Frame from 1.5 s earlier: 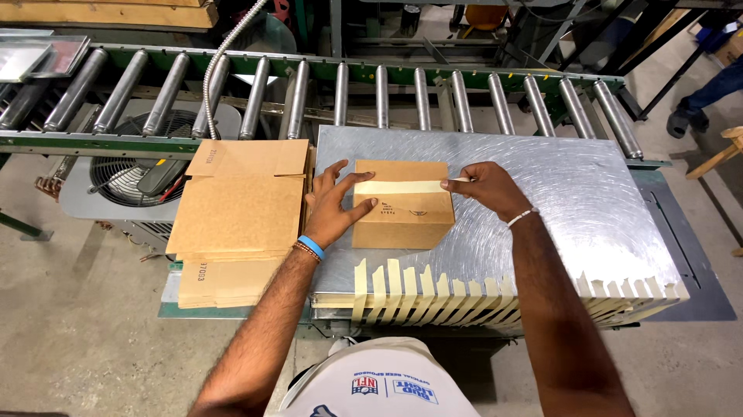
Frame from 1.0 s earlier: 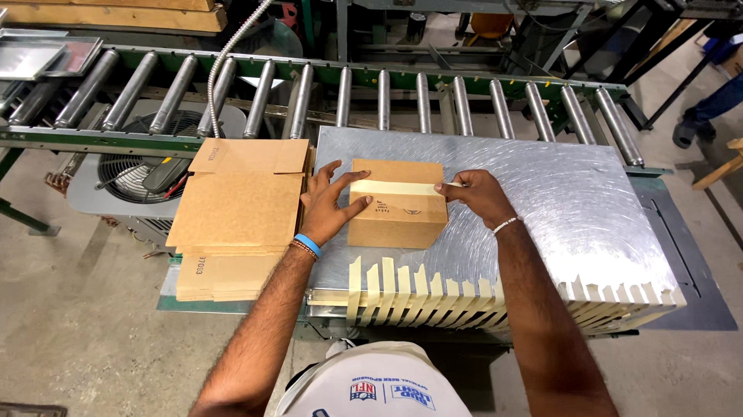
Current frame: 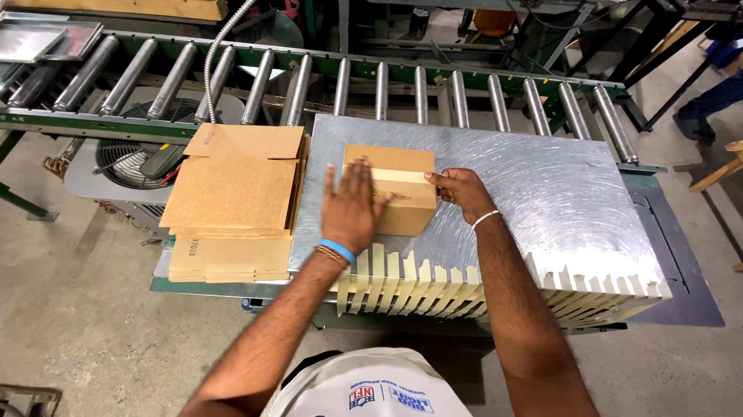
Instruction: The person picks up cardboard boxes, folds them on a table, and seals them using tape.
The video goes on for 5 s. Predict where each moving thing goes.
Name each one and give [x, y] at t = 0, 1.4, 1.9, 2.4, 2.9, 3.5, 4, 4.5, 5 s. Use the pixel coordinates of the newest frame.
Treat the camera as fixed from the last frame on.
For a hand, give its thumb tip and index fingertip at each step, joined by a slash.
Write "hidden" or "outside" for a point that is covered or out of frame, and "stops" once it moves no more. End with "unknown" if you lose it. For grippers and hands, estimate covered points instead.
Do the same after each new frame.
small taped cardboard box: [391, 190] [390, 191] [396, 193] [516, 173] [599, 159] [587, 154] [590, 149] [601, 148] [601, 151]
masking tape strip: [395, 176] [391, 176] [393, 175] [526, 152] [623, 139] [618, 140] [624, 137] [629, 136] [623, 131]
left hand: [399, 196]/[372, 166] [373, 194]/[348, 164] [366, 184]/[362, 149] [303, 191]/[299, 168] [278, 214]/[276, 204] [306, 227]/[302, 217] [288, 236]/[284, 228] [238, 240]/[239, 231] [191, 201]/[158, 204]
right hand: [423, 176]/[440, 186] [453, 186]/[450, 196] [397, 231]/[405, 170] [497, 184]/[541, 166] [585, 155]/[633, 161] [579, 178]/[619, 154] [575, 187]/[626, 160] [600, 190]/[631, 154] [427, 208]/[459, 195]

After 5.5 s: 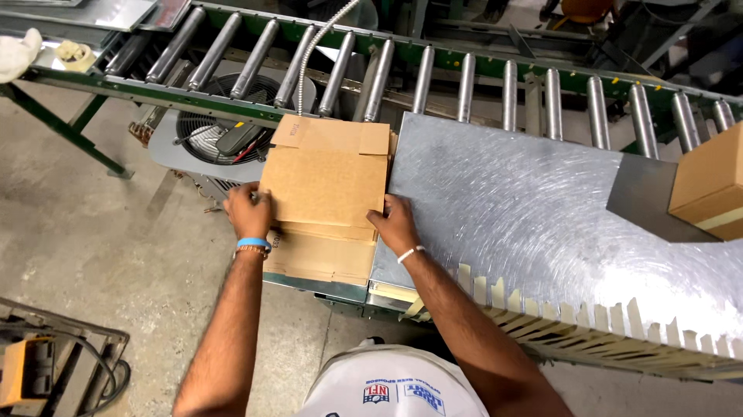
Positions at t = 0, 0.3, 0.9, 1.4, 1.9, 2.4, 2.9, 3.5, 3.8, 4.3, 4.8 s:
cardboard box with round stamp: [326, 180] [335, 177] [559, 175] [560, 182] [538, 184] [534, 182] [525, 183] [524, 180] [524, 180] [513, 182] [510, 195]
masking tape strip: [414, 307] [414, 307] [414, 307] [414, 307] [414, 307] [414, 307] [414, 307] [414, 307] [414, 307] [414, 307] [421, 290]
left hand: [267, 192]/[261, 188] [269, 203]/[259, 191] [466, 160]/[426, 125] [510, 144]/[476, 116] [513, 188]/[501, 165] [500, 165]/[488, 103] [494, 183]/[504, 149] [494, 194]/[495, 156] [421, 270]/[421, 282] [388, 340]/[387, 332] [396, 326]/[393, 319]
right hand: [365, 214]/[382, 195] [393, 196]/[403, 183] [579, 213]/[573, 204] [618, 170]/[634, 152] [557, 172]/[581, 154] [532, 184]/[608, 119] [536, 176]/[543, 156] [540, 175]/[531, 145] [540, 174]/[534, 146] [544, 173]/[534, 149] [545, 178]/[537, 160]

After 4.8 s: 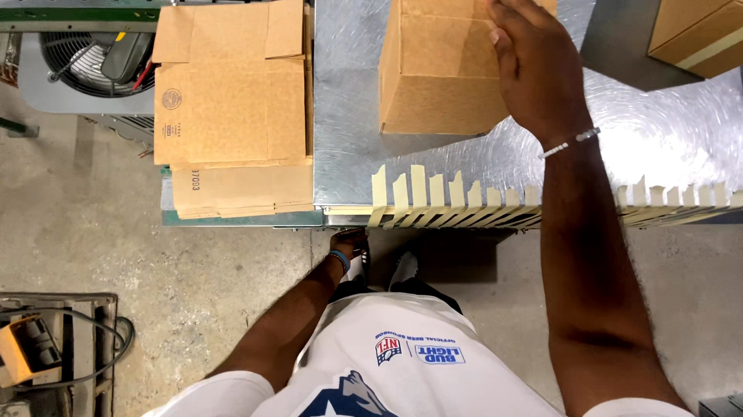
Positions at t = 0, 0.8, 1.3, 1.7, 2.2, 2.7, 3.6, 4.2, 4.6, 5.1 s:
cardboard box with round stamp: [453, 64] [470, 62] [472, 56] [477, 56] [483, 75] [510, 52] [513, 64] [486, 55] stops
masking tape strip: [378, 199] [421, 246] [564, 360] [524, 293] [477, 144] [595, 21] [572, 28] outside [502, 5] [502, 2]
left hand: [370, 234]/[366, 228] [353, 265]/[353, 269] [351, 258]/[341, 263] [395, 218]/[368, 229] [519, 69]/[453, 36] outside outside outside outside [387, 11]/[379, 6]
right hand: [498, 29]/[487, 5] [493, 24]/outside [497, 25]/outside [498, 24]/outside [507, 29]/outside outside/[497, 10] [588, 36]/[498, 13] [517, 10]/[479, 11] [509, 21]/[513, 47] [519, 6]/[514, 34]

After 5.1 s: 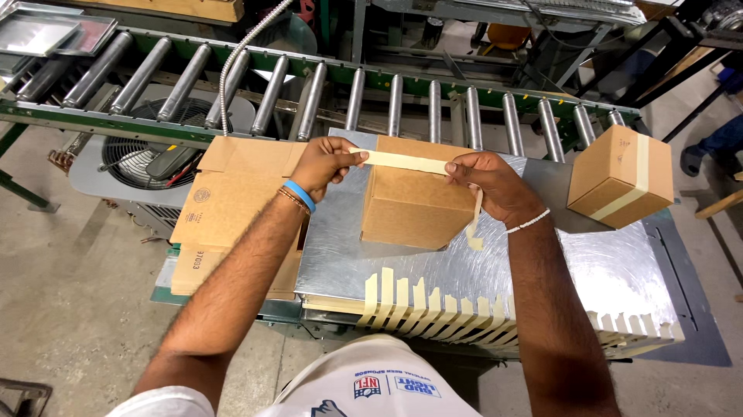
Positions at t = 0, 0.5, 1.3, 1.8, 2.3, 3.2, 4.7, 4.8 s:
left hand: [366, 159]/[362, 156] [372, 161]/[366, 162] [366, 157]/[353, 163] [402, 185]/[402, 149] [402, 184]/[402, 148] [472, 216]/[468, 175] unknown
right hand: [440, 168]/[441, 183] [447, 165]/[448, 178] [440, 170]/[439, 183] [452, 165]/[460, 174] [483, 178]/[498, 186] [470, 185]/[474, 194] [452, 197]/[444, 211] [449, 202]/[445, 214]

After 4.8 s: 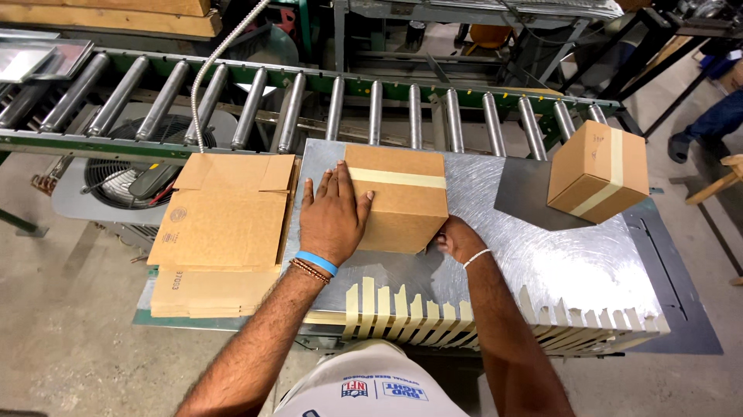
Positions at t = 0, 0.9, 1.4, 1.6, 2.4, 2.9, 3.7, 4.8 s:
cardboard box with round stamp: [395, 197] [394, 198] [388, 221] [376, 214] [389, 196] [394, 191] [395, 191] [389, 197]
left hand: [371, 194]/[342, 166] [364, 195]/[325, 173] [309, 207]/[324, 203] [352, 223]/[328, 205] [348, 184]/[328, 174] [376, 186]/[353, 159] [373, 195]/[349, 160] [345, 232]/[343, 218]
right hand: [432, 207]/[429, 219] [459, 182]/[440, 196] [484, 221]/[453, 203] [428, 233]/[432, 207] [432, 172]/[450, 179] [417, 175]/[417, 160] [392, 203]/[446, 148] [407, 198]/[400, 188]

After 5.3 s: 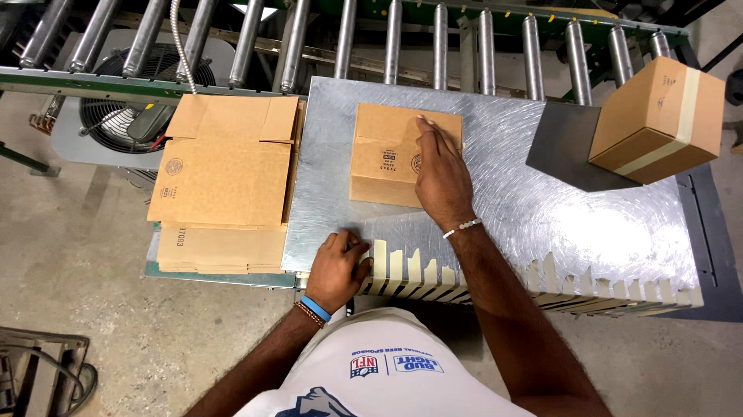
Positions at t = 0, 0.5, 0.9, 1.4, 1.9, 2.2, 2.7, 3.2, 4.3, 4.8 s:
cardboard box with round stamp: [403, 155] [401, 154] [400, 155] [399, 153] [401, 155] [397, 157] [399, 179] [399, 160] stops
masking tape strip: [365, 276] [362, 274] [361, 278] [360, 283] [359, 324] [376, 347] [449, 192] [407, 137] [399, 145] [394, 145]
left hand: [369, 261]/[368, 246] [360, 250]/[366, 240] [353, 274]/[358, 259] [356, 269]/[359, 263] [330, 322]/[342, 321] [369, 297]/[366, 295] [437, 129]/[428, 116] [372, 83]/[360, 72] [352, 133]/[343, 137] [373, 145]/[371, 114]
right hand: [425, 161]/[418, 148] [423, 159]/[416, 147] [422, 158]/[415, 146] [419, 153]/[414, 144] [406, 153]/[413, 131] [404, 153]/[415, 146] [442, 126]/[421, 133] [421, 156]/[431, 167] [425, 146]/[434, 155] [424, 147]/[431, 152]

